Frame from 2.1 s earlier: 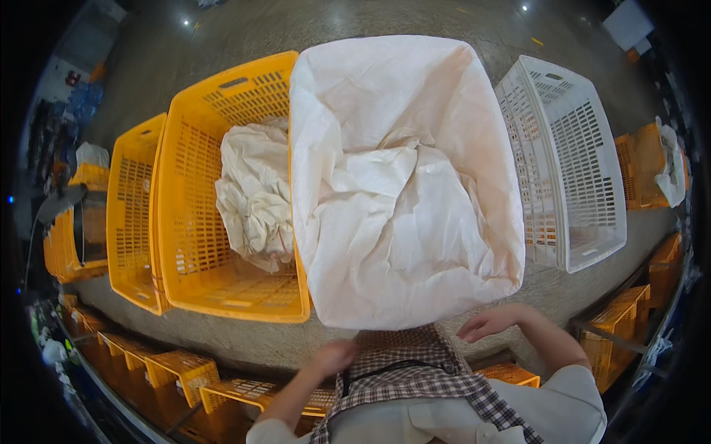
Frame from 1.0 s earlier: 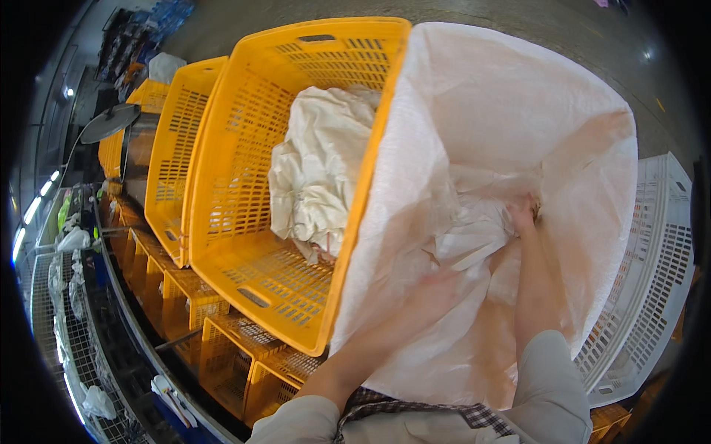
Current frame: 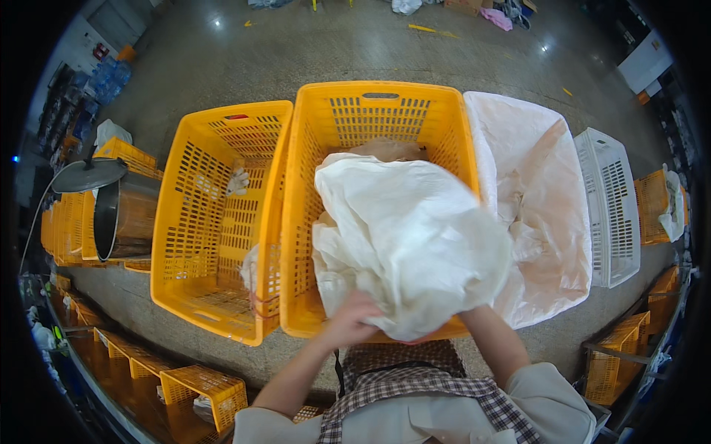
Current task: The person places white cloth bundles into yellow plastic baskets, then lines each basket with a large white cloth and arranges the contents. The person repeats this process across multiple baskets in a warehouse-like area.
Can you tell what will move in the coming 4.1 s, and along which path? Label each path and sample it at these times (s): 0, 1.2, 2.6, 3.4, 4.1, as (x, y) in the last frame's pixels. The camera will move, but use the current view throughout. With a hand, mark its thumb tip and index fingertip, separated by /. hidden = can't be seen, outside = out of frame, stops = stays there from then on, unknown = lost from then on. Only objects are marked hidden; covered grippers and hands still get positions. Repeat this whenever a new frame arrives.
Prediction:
white woven sack: (405, 244) (359, 278) (365, 165) stops
left hand: (378, 326)/(385, 313) (222, 341)/(222, 337) (247, 56)/(255, 58) (306, 93)/(293, 96) (326, 108)/(302, 89)
right hand: (449, 246)/(431, 247) (531, 320)/(528, 315) (477, 64)/(483, 60) (450, 111)/(467, 109) (447, 113)/(468, 109)

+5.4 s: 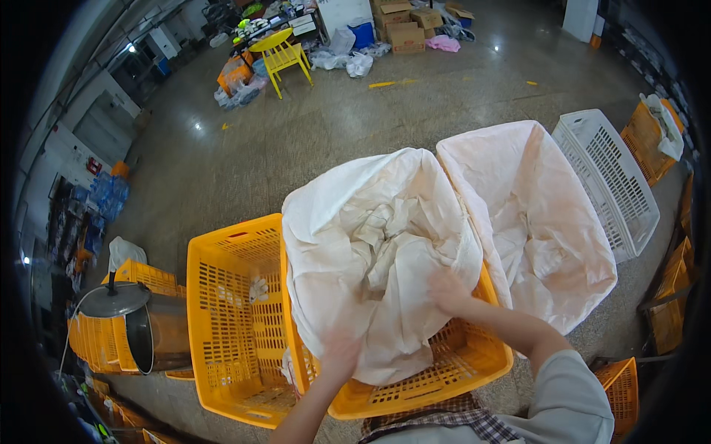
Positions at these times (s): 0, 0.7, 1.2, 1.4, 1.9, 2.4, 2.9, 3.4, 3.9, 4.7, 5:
white woven sack: (380, 255) (398, 299) (401, 288) (401, 287) (396, 285) (394, 280) (394, 287) (401, 285) (397, 281) (383, 289) (383, 289)
white woven sack with frayed edge: (288, 364) (288, 364) (288, 364) (288, 364) (288, 364) (288, 364) (288, 364) (288, 364) (288, 364) (251, 368) (233, 375)
left hand: (349, 357)/(353, 338) (326, 428)/(330, 420) (355, 407)/(354, 395) (362, 399)/(357, 386) (365, 420)/(364, 409) (365, 322)/(367, 300) (367, 330)/(364, 321) (392, 352)/(378, 336) (416, 327)/(417, 325) (260, 390)/(267, 386) (245, 417)/(252, 408)
right hand: (438, 294)/(435, 277) (508, 377)/(511, 368) (513, 362)/(512, 356) (503, 364)/(504, 356) (493, 391)/(492, 386) (411, 341)/(408, 325) (408, 329)/(410, 312) (397, 295)/(402, 276) (394, 285)/(396, 279) (268, 382)/(283, 376) (246, 376)/(245, 370)

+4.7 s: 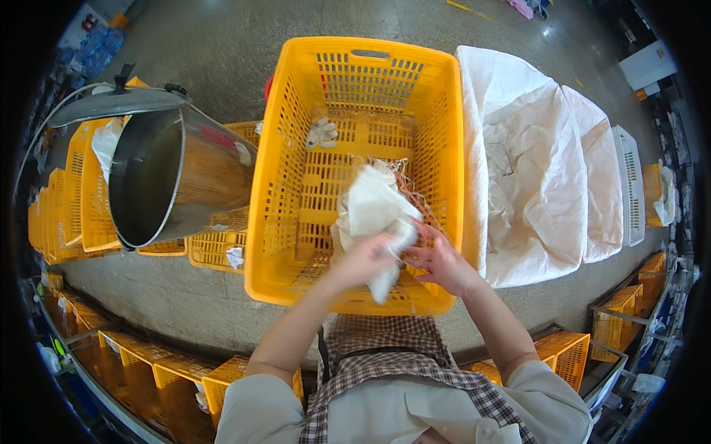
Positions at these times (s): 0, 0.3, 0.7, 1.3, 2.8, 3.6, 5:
white woven sack with frayed edge: (375, 222) (365, 229) (360, 243) (321, 259) (352, 222) (361, 188) (346, 94)
left hand: (395, 255)/(401, 249) (381, 301)/(385, 284) (293, 218)/(291, 218) (223, 296)/(218, 283) (260, 265)/(272, 234) (219, 159)/(214, 160) (257, 59)/(255, 71)
right hand: (428, 240)/(420, 236) (410, 228)/(402, 220) (412, 254)/(411, 244) (419, 249)/(421, 246) (420, 153)/(414, 141) (511, 163)/(515, 155) (439, 84)/(425, 96)

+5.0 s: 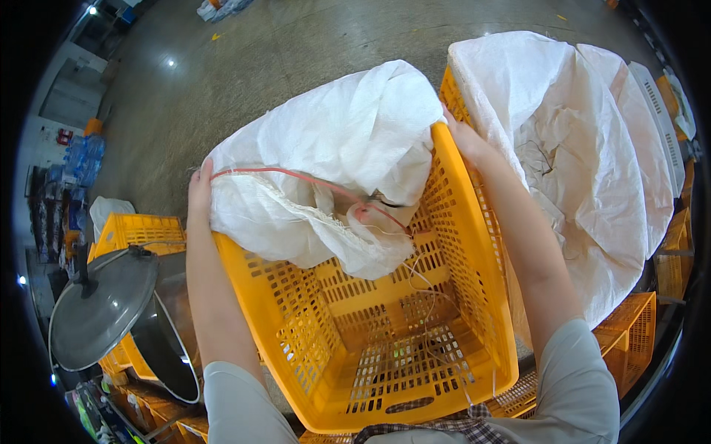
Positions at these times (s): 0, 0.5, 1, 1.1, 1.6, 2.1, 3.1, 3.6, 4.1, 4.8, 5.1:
white woven sack with frayed edge: (328, 166) (328, 186) (332, 239) (340, 254) (358, 295) (379, 300) (367, 286) (370, 283) (376, 265) (364, 303) (364, 303)
red elastic cord with hook: (317, 183) (338, 241) (325, 286) (326, 285) (352, 399) (352, 399) (352, 399) (352, 399) (352, 399) (377, 374) (391, 409)
left hand: (209, 164)/(217, 173) (275, 271)/(267, 241) (276, 402)/(280, 393) (277, 414)/(279, 405) (303, 418)/(304, 411) (306, 417)/(306, 412) (304, 404)/(305, 404) (308, 403)/(304, 396) (304, 368)/(312, 357) (312, 374)/(295, 362) (321, 396)/(309, 393)
right hand: (440, 112)/(427, 130) (423, 237)/(421, 223) (431, 326)/(425, 313) (446, 336)/(443, 325) (499, 394)/(503, 392) (516, 382)/(514, 379) (472, 364)/(476, 352) (485, 348)/(477, 333) (479, 335)/(472, 324) (502, 387)/(499, 373) (497, 382)/(501, 377)

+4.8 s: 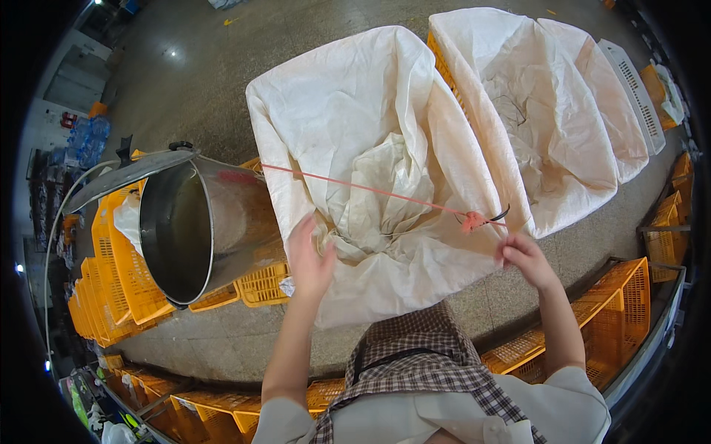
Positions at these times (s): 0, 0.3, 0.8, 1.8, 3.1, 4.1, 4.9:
white woven sack with frayed edge: (372, 178) (372, 178) (372, 178) (366, 164) (390, 169) (353, 169) (353, 169)
red elastic cord with hook: (389, 194) (401, 264) (352, 305) (361, 297) (386, 246) hidden hidden
yellow plastic basket: hidden hidden hidden hidden hidden (144, 323) (144, 289)
left hand: (326, 244)/(313, 225) (332, 277)/(321, 274) (307, 274)/(305, 266) (371, 223)/(355, 208) (329, 282)/(308, 266) (303, 396)/(304, 394) (203, 369)/(205, 367)
right hand: (500, 262)/(495, 252) (495, 262)/(497, 255) (438, 262)/(425, 252) (391, 172)/(394, 159) (467, 264)/(470, 256) (247, 366)/(236, 354) (188, 314)/(189, 306)

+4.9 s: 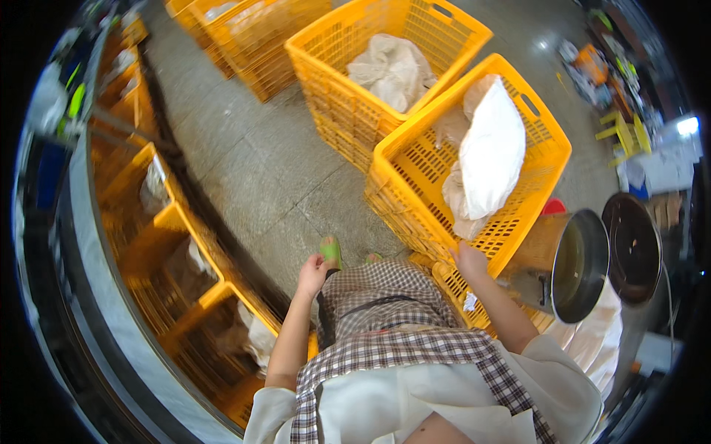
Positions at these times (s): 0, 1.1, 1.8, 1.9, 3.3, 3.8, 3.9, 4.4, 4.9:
bright white woven sack: (485, 155) (497, 139) (517, 124) (518, 126) (477, 155) (537, 115) (542, 111) (511, 144) (539, 87)
yellow plastic basket: (467, 172) (497, 158) stops
left hand: (325, 262)/(321, 258) (363, 96)/(360, 98) (442, 152)/(447, 122) (452, 169)/(460, 143) (450, 168)/(458, 156) (516, 140)/(522, 133) (517, 139)/(523, 132) (495, 153)/(487, 149) (453, 25)/(450, 30)
right hand: (452, 249)/(465, 251) (514, 181)/(507, 182) (567, 156)/(554, 143) (572, 149)/(558, 137) (404, 186)/(403, 172) (516, 192)/(533, 193) (514, 186)/(534, 186) (570, 143)/(567, 142) (627, 156)/(630, 155)

